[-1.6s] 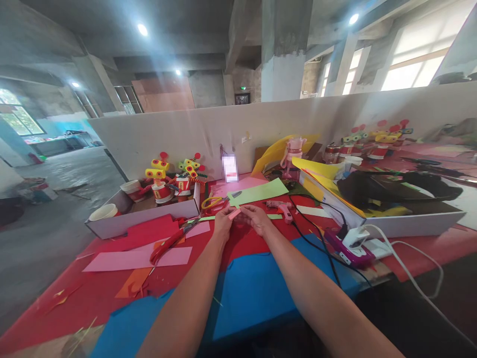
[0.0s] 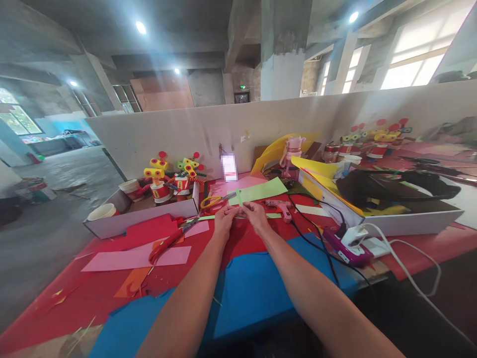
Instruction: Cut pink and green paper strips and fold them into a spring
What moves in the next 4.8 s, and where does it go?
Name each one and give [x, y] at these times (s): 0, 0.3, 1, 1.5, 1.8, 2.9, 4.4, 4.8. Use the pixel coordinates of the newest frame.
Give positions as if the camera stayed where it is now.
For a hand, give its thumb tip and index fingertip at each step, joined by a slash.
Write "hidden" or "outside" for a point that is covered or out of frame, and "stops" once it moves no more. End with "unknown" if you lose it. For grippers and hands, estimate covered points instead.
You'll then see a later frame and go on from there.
right hand: [238, 206]/[241, 205] [237, 208]/[239, 206] [234, 210]/[237, 209] [235, 208]/[239, 208] [234, 211]/[239, 211] [251, 197]/[252, 200] [237, 210]/[238, 209] [236, 209]/[237, 209]

